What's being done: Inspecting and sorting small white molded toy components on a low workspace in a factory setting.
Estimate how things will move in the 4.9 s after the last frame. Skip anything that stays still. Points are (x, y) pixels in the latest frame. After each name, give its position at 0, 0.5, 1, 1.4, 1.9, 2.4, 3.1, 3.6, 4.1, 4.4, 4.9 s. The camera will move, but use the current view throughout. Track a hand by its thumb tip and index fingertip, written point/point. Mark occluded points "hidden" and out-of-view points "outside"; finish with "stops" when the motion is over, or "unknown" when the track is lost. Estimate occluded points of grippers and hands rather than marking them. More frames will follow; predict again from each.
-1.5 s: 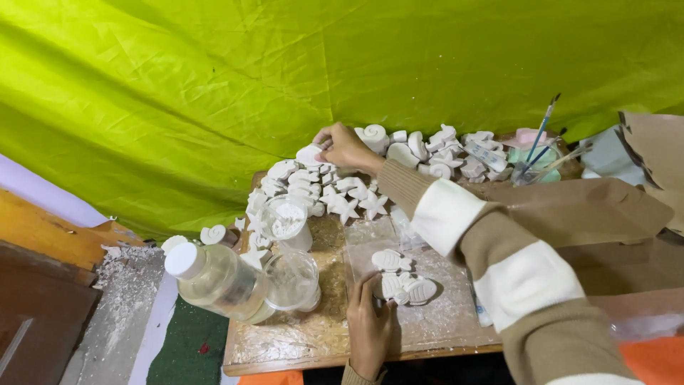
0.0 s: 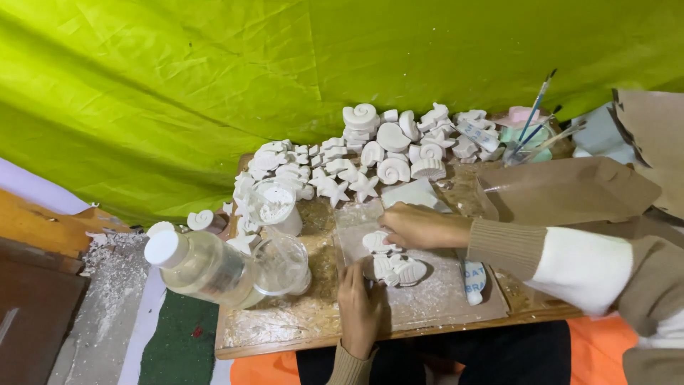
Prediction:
white molded fish piece: hidden (377, 242) (375, 262) (374, 261) (381, 277) (352, 193) hidden hidden hidden hidden hidden
white ribbed fish piece: (407, 272) (407, 272) (431, 264) (424, 293) stops
small white molded fish piece: (377, 242) (377, 242) (377, 242) (377, 242) (377, 242) (377, 242) (391, 262) (400, 276) (399, 277) hidden hidden
white molded fish piece: hidden hidden hidden hidden hidden hidden (273, 168) (279, 166) (355, 237) (403, 281) (400, 286)
left hand: (380, 287)/(367, 261) (381, 290)/(370, 259) (376, 282)/(359, 258) (372, 276)/(361, 260) (379, 285)/(374, 264) (404, 288)/(370, 253) (410, 294)/(390, 269) (408, 293)/(390, 269) (413, 312)/(389, 264) (402, 306)/(387, 263) (414, 312)/(379, 264)
right hand: (393, 240)/(388, 232) (388, 246)/(386, 239) (427, 263)/(423, 257) (422, 291)/(418, 283) (406, 275)/(398, 265) (367, 197)/(368, 188) (271, 174)/(271, 168) (277, 170)/(274, 160) (414, 263)/(407, 258) (413, 284)/(423, 279) (409, 280)/(403, 247)

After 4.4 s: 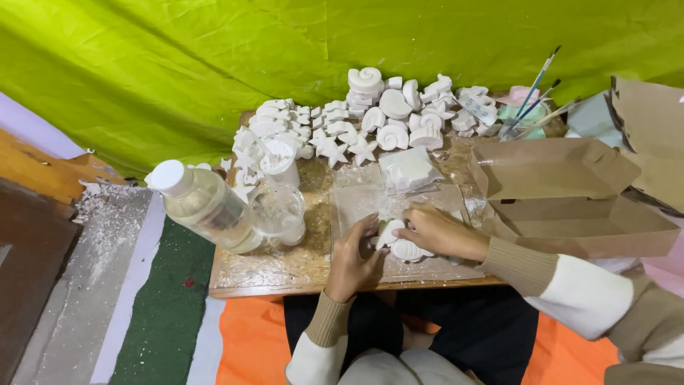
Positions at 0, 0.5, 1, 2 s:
white molded fish piece: (391, 232) (389, 233) (378, 233) (392, 247)
left hand: (388, 253)/(378, 212) (399, 255)/(370, 210) (384, 237)/(371, 211) (380, 250)/(383, 250)
right hand: (400, 235)/(411, 232) (397, 228)/(394, 198) (405, 249)/(409, 219) (402, 254)/(409, 239)

